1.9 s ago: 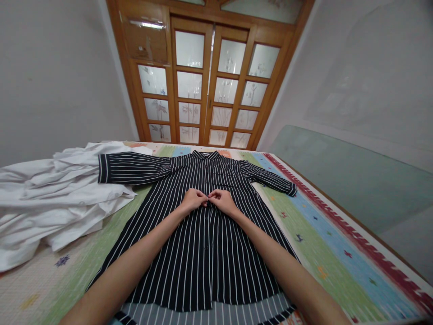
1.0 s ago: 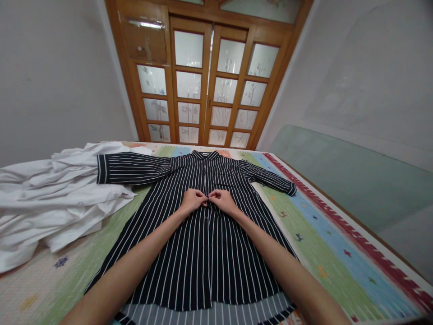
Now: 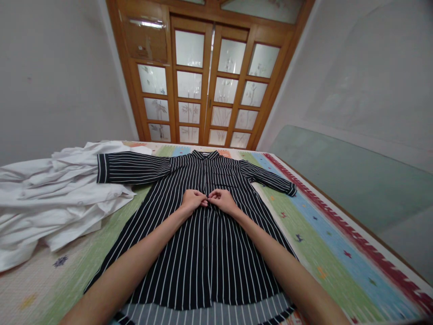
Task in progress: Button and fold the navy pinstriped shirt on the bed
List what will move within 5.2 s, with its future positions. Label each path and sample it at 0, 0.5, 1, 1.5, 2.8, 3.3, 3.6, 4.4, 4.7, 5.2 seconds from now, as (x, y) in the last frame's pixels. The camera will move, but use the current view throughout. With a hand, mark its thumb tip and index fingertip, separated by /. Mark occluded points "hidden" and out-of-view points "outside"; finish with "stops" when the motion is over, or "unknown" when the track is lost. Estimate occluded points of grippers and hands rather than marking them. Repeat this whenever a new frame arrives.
left hand: (206, 198)/(206, 199) (206, 197)/(206, 200) (205, 196)/(206, 198) (205, 198)/(207, 199) (203, 253)/(209, 232) (204, 231)/(208, 223) (209, 227)/(211, 219) (207, 220)/(206, 222) stops
right hand: (209, 200)/(208, 199) (208, 200)/(210, 199) (209, 197)/(209, 198) (210, 198)/(210, 198) (217, 299)/(207, 245) (208, 276)/(217, 278) (210, 276)/(209, 269) (220, 266)/(207, 261) (213, 257)/(211, 257) (210, 223)/(214, 225)

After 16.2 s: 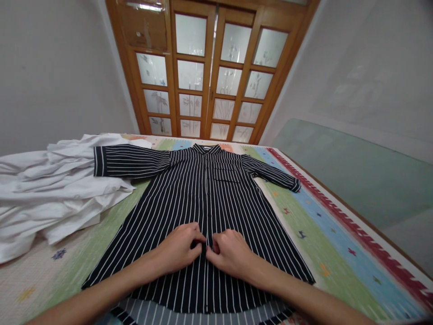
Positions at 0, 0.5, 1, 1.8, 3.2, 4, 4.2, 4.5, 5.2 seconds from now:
left hand: (199, 247)/(207, 251) (207, 252)/(212, 254) (210, 245)/(211, 250) (211, 245)/(208, 242) (213, 247)/(210, 253) (209, 249)/(208, 253) (211, 248)/(208, 252) (210, 249)/(208, 253) (201, 236)/(196, 245)
right hand: (207, 248)/(215, 255) (216, 246)/(216, 250) (213, 246)/(214, 250) (216, 244)/(217, 246) (215, 246)/(213, 250) (211, 251)/(213, 253) (214, 251)/(213, 251) (215, 250)/(216, 251) (212, 249)/(213, 251)

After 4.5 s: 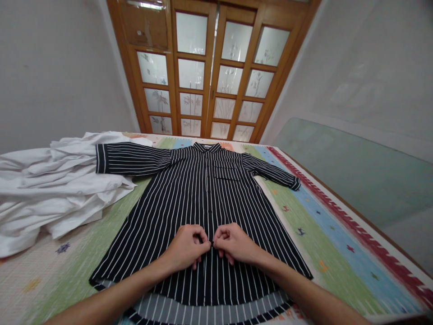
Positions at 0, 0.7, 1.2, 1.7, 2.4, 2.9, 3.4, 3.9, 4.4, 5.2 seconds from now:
left hand: (210, 245)/(208, 248) (201, 232)/(196, 240) (171, 219)/(172, 203) (154, 230)/(151, 206) (147, 185)/(142, 177) (143, 173)/(140, 161) (142, 152)/(131, 140) (190, 153)/(185, 136) (182, 170)/(181, 163) (178, 160)/(179, 157)
right hand: (215, 245)/(216, 247) (212, 245)/(213, 247) (226, 244)/(219, 228) (263, 257)/(268, 227) (259, 240)/(265, 231) (208, 188)/(209, 179) (205, 173)/(208, 165) (206, 170)/(210, 163) (211, 167)/(212, 161) (208, 172)/(209, 167)

